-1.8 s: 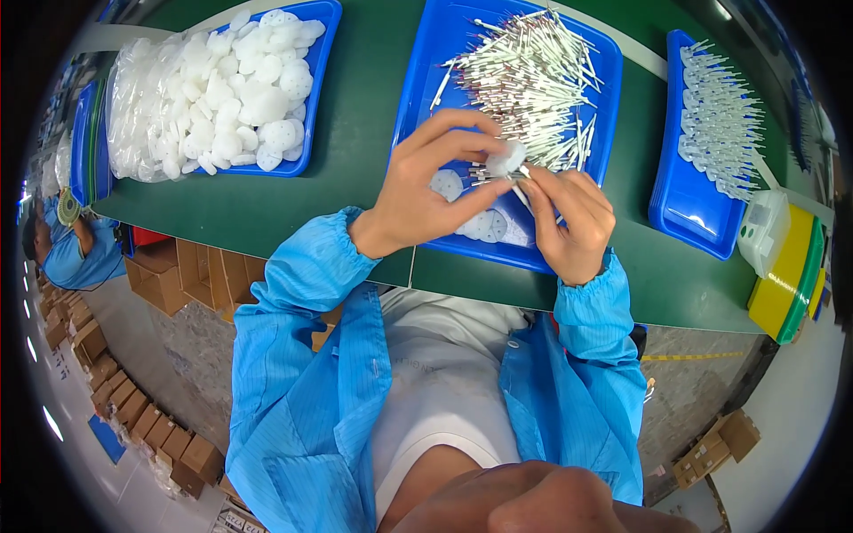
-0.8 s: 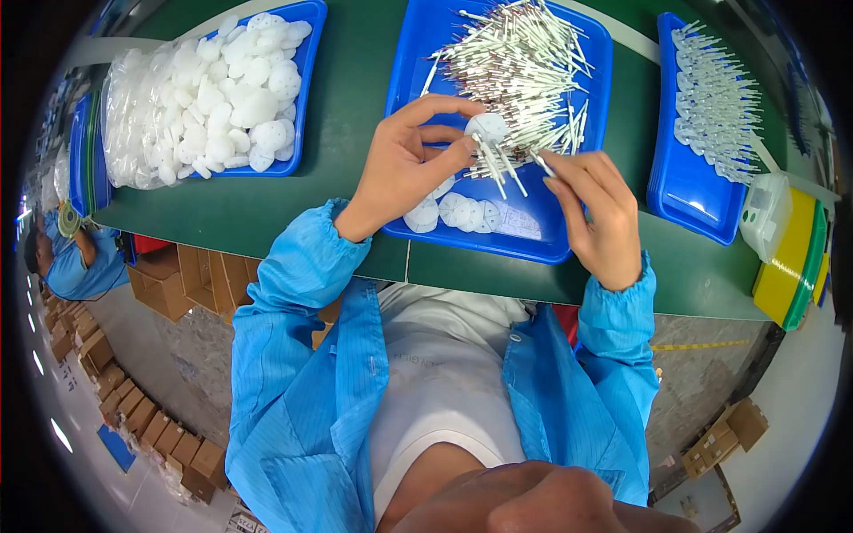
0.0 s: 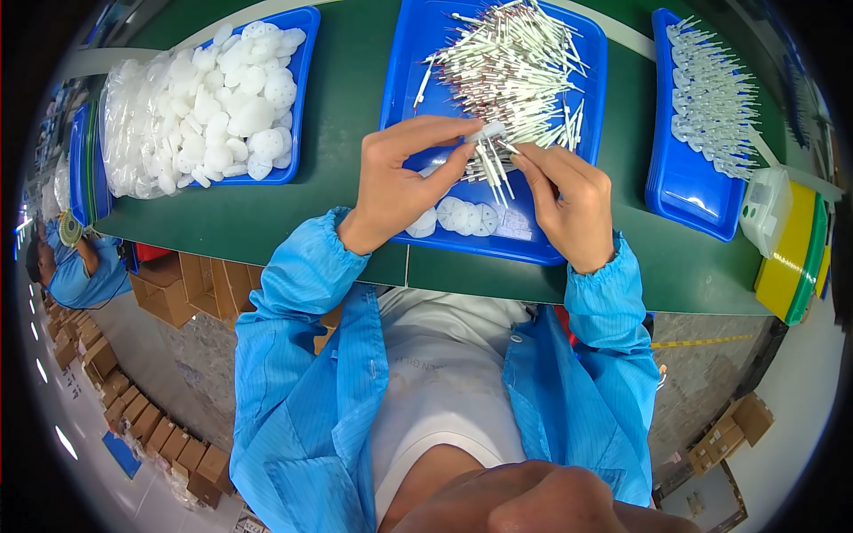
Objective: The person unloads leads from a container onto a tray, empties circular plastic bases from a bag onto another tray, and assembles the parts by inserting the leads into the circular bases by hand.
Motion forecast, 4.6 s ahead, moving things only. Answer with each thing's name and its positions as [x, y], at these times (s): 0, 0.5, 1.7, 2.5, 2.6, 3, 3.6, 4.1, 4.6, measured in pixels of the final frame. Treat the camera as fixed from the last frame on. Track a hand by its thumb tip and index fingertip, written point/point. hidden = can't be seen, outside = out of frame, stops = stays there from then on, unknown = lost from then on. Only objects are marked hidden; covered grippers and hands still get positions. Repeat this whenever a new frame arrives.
white round plastic base: [488, 132] [500, 141] [493, 147] [473, 147] [470, 147] [475, 135] [481, 129] [493, 131] [496, 142]
thin white lead: [510, 148] [513, 155] [522, 163] hidden hidden hidden hidden hidden hidden
thin white lead: hidden hidden hidden [567, 112] [568, 112] [564, 124] [513, 143] stops
left hand: [466, 151]/[475, 126] [468, 161]/[485, 140] [477, 182]/[491, 148] [473, 163]/[472, 142] [473, 163]/[469, 144] [466, 148]/[471, 112] [464, 150]/[477, 119] [465, 154]/[478, 132] [470, 166]/[486, 145]
right hand: [524, 164]/[522, 150] [525, 164]/[523, 156] [522, 175]/[522, 157] [573, 121]/[587, 121] [572, 121]/[585, 122] [571, 142]/[576, 128] [527, 160]/[528, 142] [523, 163]/[525, 145] [533, 169]/[529, 149]

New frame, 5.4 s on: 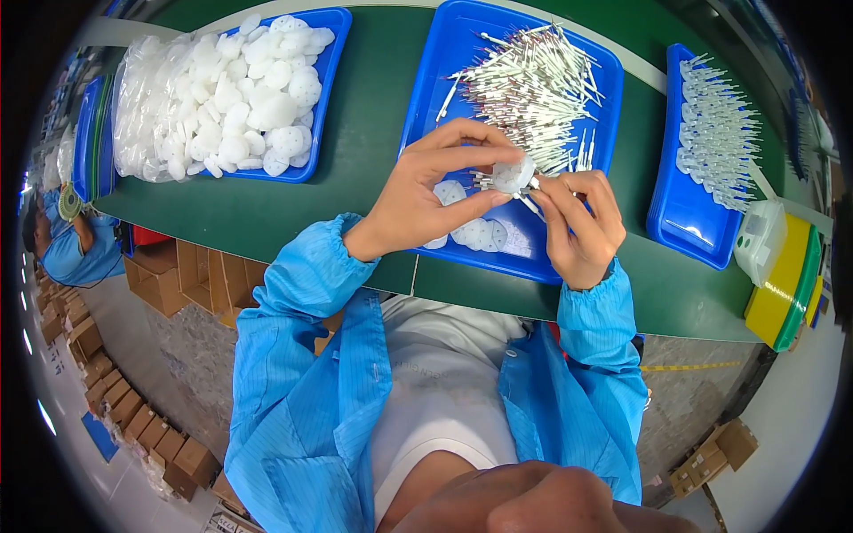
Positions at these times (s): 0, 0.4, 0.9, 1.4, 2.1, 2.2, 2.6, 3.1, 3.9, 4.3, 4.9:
white round plastic base: [513, 173] [514, 174] [519, 183] [640, 185] [728, 226] stops
white round plastic base: [449, 193] [449, 193] [449, 193] [449, 193] [449, 193] [449, 193] [449, 193] [449, 193] [448, 146] [454, 146] [500, 154]
thin white lead: hidden hidden hidden hidden hidden hidden hidden [490, 181] [496, 187] [514, 194] [523, 158]
left hand: [498, 203]/[517, 161] [498, 204]/[513, 166] [497, 209]/[521, 183] [480, 218]/[507, 189] [450, 179]/[462, 151] [460, 160]/[473, 115] [470, 88]/[494, 52] [446, 174]/[454, 140] [454, 146]/[438, 130] [461, 153]/[447, 139] [491, 161]/[501, 132]
right hand: [534, 197]/[539, 178] [536, 197]/[540, 178] [537, 202]/[542, 184] [663, 214]/[666, 201] [596, 223]/[605, 179] [534, 220]/[524, 161] [489, 176]/[480, 115] [516, 198]/[515, 156] [520, 197]/[507, 172] [542, 214]/[522, 185] [532, 175]/[526, 146]

